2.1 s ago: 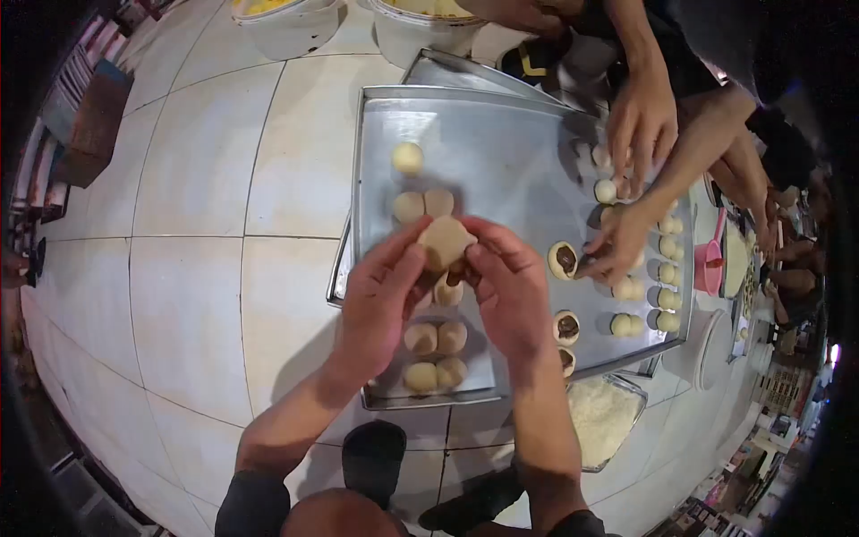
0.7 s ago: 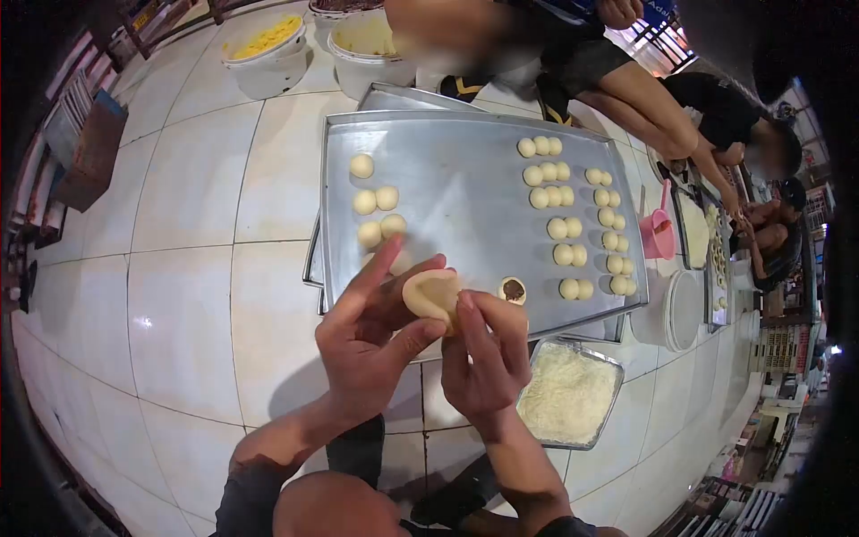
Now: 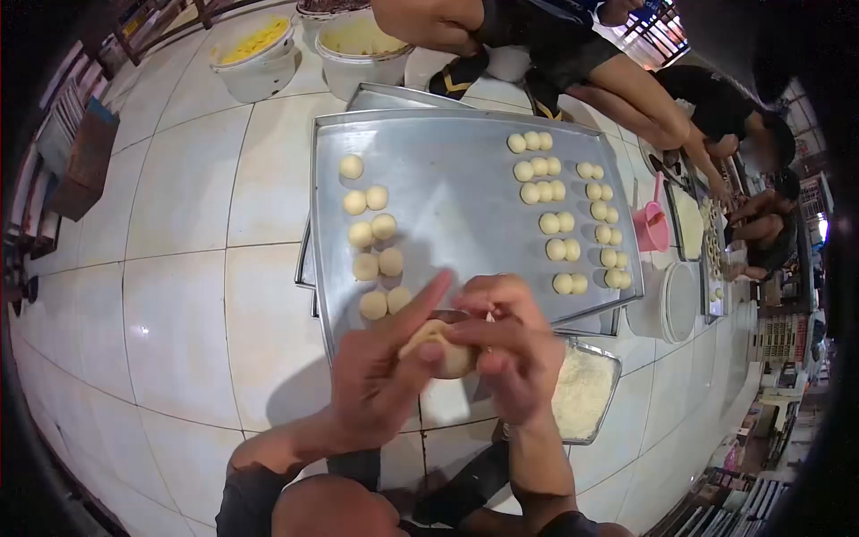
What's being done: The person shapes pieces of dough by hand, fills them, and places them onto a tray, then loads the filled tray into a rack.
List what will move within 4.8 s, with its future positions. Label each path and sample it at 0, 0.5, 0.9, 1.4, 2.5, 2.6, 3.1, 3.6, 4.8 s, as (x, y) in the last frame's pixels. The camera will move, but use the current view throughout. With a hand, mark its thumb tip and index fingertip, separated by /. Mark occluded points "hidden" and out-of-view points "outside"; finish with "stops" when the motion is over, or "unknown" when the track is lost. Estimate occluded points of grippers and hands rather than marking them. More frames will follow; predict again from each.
round dough ball: (440, 350) (432, 373) (453, 330) (432, 317) (381, 164) (374, 167) (380, 160) stops
left hand: (445, 363)/(451, 282) (438, 339)/(473, 295) (435, 317)/(449, 266) (428, 330)/(422, 272) (340, 177)/(336, 159) (340, 177)/(337, 155) (341, 181)/(336, 161) (455, 236)/(461, 203) (615, 366)/(618, 359)
right hand: (447, 352)/(447, 331) (450, 389)/(443, 370) (452, 352)/(452, 326) (439, 329)/(449, 299) (378, 151)/(378, 150) (371, 156)/(373, 158) (415, 148)/(421, 137) (640, 318)/(634, 301) (715, 331)/(738, 301)

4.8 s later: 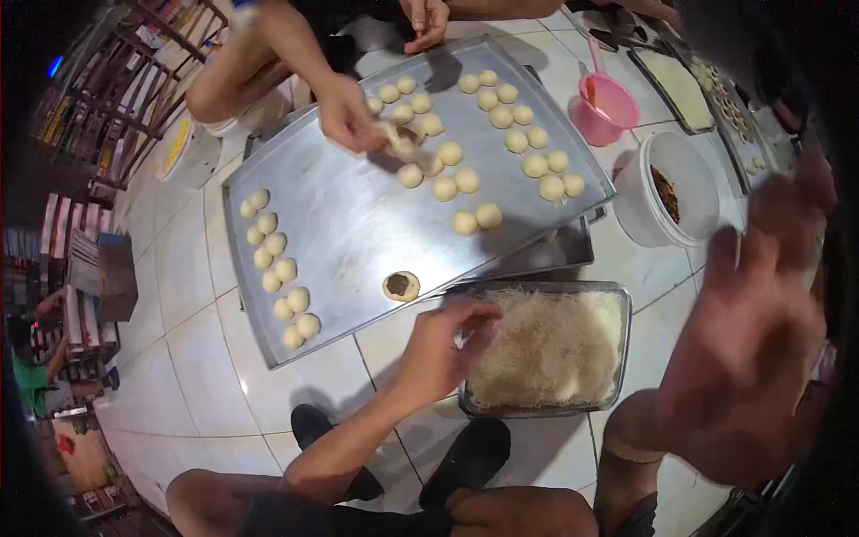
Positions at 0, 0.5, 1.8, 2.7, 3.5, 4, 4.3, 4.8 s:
row of three dough balls: (431, 164) (431, 164) (431, 164) (380, 185) (355, 222) stops
pair of dough balls: (301, 330) (301, 330) (301, 330) (301, 330) (300, 329) (366, 237) (364, 239) (359, 242)
pair of dough balls: (562, 187) (562, 187) (562, 187) (562, 187) (562, 187) (562, 187) (545, 184) (504, 180)
left hand: (490, 331)/(498, 320) (479, 305)/(487, 298) (453, 278)/(463, 270) (365, 209)/(359, 187) (294, 341)/(285, 326) (360, 253)/(346, 236) (398, 237)/(378, 211) (487, 211)/(478, 181)
right hand: (545, 251)/(565, 143) (657, 475)/(734, 392) unknown

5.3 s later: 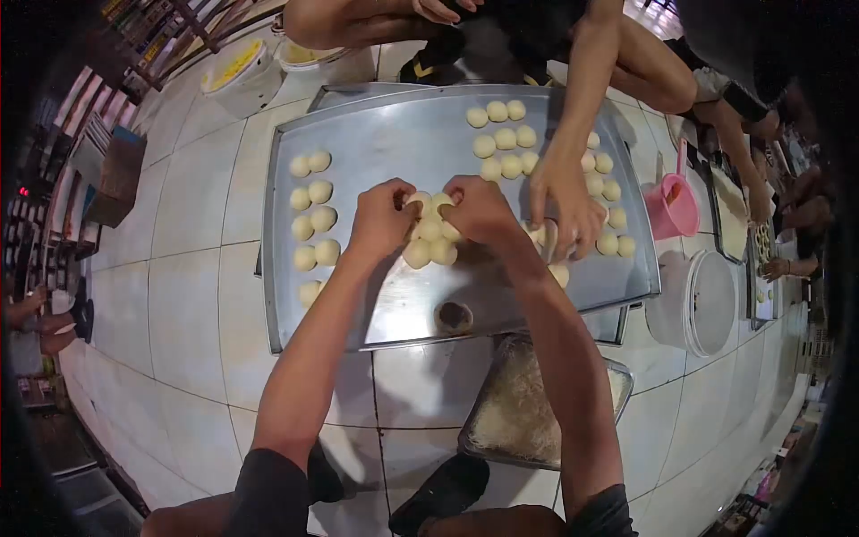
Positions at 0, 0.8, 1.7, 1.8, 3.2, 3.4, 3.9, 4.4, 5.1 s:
pair of dough balls: (616, 244) (616, 244) (609, 235) (608, 233) (532, 198) (532, 198) (532, 198) (532, 198) (625, 223)
pair of dough balls: (313, 293) (313, 293) (313, 293) (313, 293) (313, 293) (319, 283) (530, 239) (542, 231) (619, 267)
short row of dough balls: (537, 223) (537, 223) (537, 223) (537, 223) (537, 223) (537, 223) (537, 223) (541, 210) (619, 243)
left hand: (413, 210)/(412, 200) (433, 198)/(430, 174) (539, 231)/(546, 201) (579, 242)/(585, 219) (296, 295)/(285, 270) (331, 292)/(323, 267) (522, 248)/(520, 231) (517, 240)/(516, 207) (617, 271)/(612, 217)
right hand: (447, 211)/(450, 202) (634, 288)/(638, 269) (601, 229)/(610, 204) (622, 242)/(630, 223) (351, 304)/(350, 278) (329, 301)/(327, 274) (548, 253)/(551, 240) (559, 237)/(568, 215) (620, 262)/(625, 225)

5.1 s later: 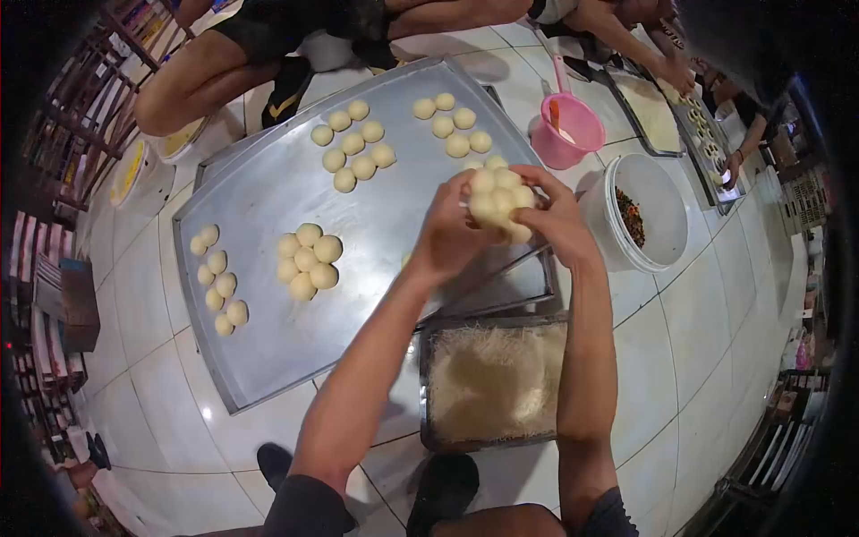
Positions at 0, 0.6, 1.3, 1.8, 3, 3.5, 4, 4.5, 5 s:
pair of dough balls: (494, 180) (492, 193) (490, 208) (490, 208) (490, 208) (490, 208) (490, 208) (490, 208) (494, 197)
pair of dough balls: (507, 228) (503, 255) (503, 255) (503, 255) (503, 255) (503, 255) (503, 255) hidden hidden
short row of dough balls: (501, 203) (498, 230) (498, 230) (498, 230) (498, 230) (498, 230) (498, 230) (498, 230) (500, 217)
pair of dough balls: (474, 169) (477, 166) (309, 367) (411, 305) (267, 370) stops
short row of dough balls: (410, 277) (410, 277) (410, 277) (410, 277) (249, 354) (256, 343) stops
pair of dough balls: (231, 318) (231, 318) (231, 318) (231, 318) (231, 318) (234, 326) (250, 325) stops
left hand: (502, 235)/(483, 179) (468, 181)/(462, 163) (309, 391)/(293, 362) (405, 328)/(391, 304) (256, 392)/(230, 356) (223, 343)/(215, 329) (237, 344)/(230, 329) (373, 302)/(372, 277) (486, 210)/(481, 188)
right hand: (512, 220)/(506, 179) (482, 176)/(482, 154) (324, 384)/(312, 356) (422, 315)/(424, 294) (267, 377)/(256, 340) (233, 325)/(228, 307) (255, 332)/(247, 317) (487, 246)/(497, 221) (508, 217)/(517, 189)

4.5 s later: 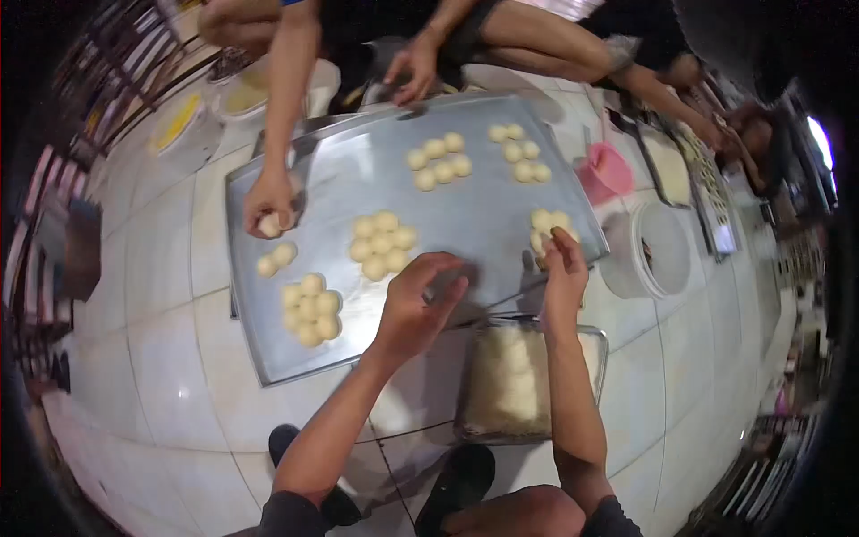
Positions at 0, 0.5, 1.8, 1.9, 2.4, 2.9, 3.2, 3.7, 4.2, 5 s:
short row of dough balls: (553, 235) (539, 232) (524, 212) (532, 224) (538, 223) (536, 205) (532, 206) (535, 213) (539, 221) (539, 221)
left hand: (456, 279)/(456, 259) (530, 224)/(527, 206) (531, 212)/(519, 204) (528, 214)/(519, 205) (538, 210)/(536, 202) (524, 182)/(525, 178) (531, 201)/(533, 196) (443, 305)/(452, 288) (445, 423)/(458, 407) (274, 298)/(290, 286)
right hand: (543, 248)/(549, 230) (548, 232)/(554, 211) (533, 191)/(524, 189) (559, 201)/(552, 196) (562, 204)/(554, 200) (561, 195)/(549, 192) (547, 188)/(539, 183) (512, 224)/(529, 198) (530, 282)/(548, 248) (372, 284)/(379, 257)

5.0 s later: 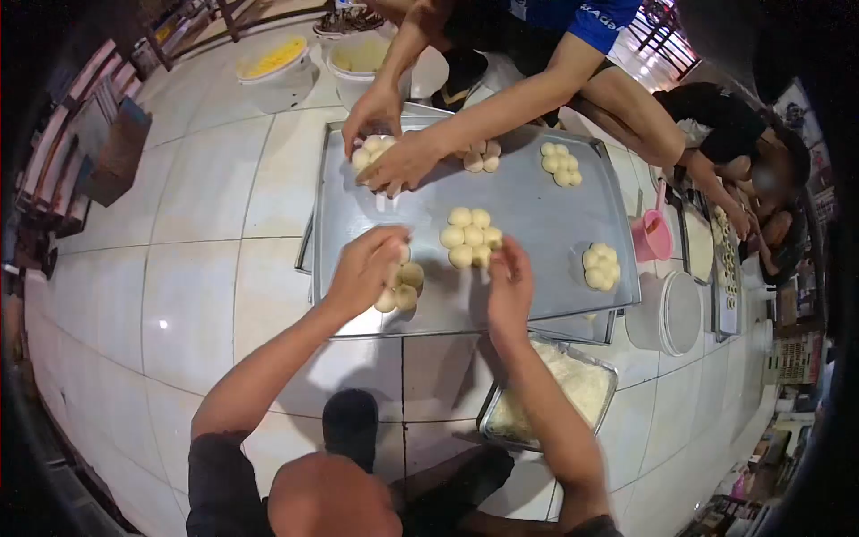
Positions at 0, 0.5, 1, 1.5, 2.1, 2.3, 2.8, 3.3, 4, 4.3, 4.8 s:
row of three dough balls: (472, 236) (481, 216) (502, 234) (507, 229) (515, 249) stops
short row of dough balls: (399, 279) (399, 279) (399, 279) (399, 279) (399, 279) (397, 267) (405, 252) stops
left hand: (394, 244)/(407, 239) (488, 207)/(491, 210) (494, 213)/(501, 208) (501, 216)/(509, 216) (360, 240)/(380, 237) (371, 245)/(388, 236) (368, 233)/(378, 220) (390, 240)/(394, 222) (398, 254)/(383, 223) (429, 284)/(423, 240) (498, 285)/(514, 254)
right hand: (485, 263)/(493, 243) (510, 215)/(508, 208) (527, 230)/(520, 222) (524, 220)/(516, 218) (461, 243)/(476, 226) (417, 265)/(421, 251) (436, 235)/(426, 228) (419, 226)/(411, 225) (461, 272)/(461, 243) (588, 325)/(589, 325) (609, 281)/(615, 279)

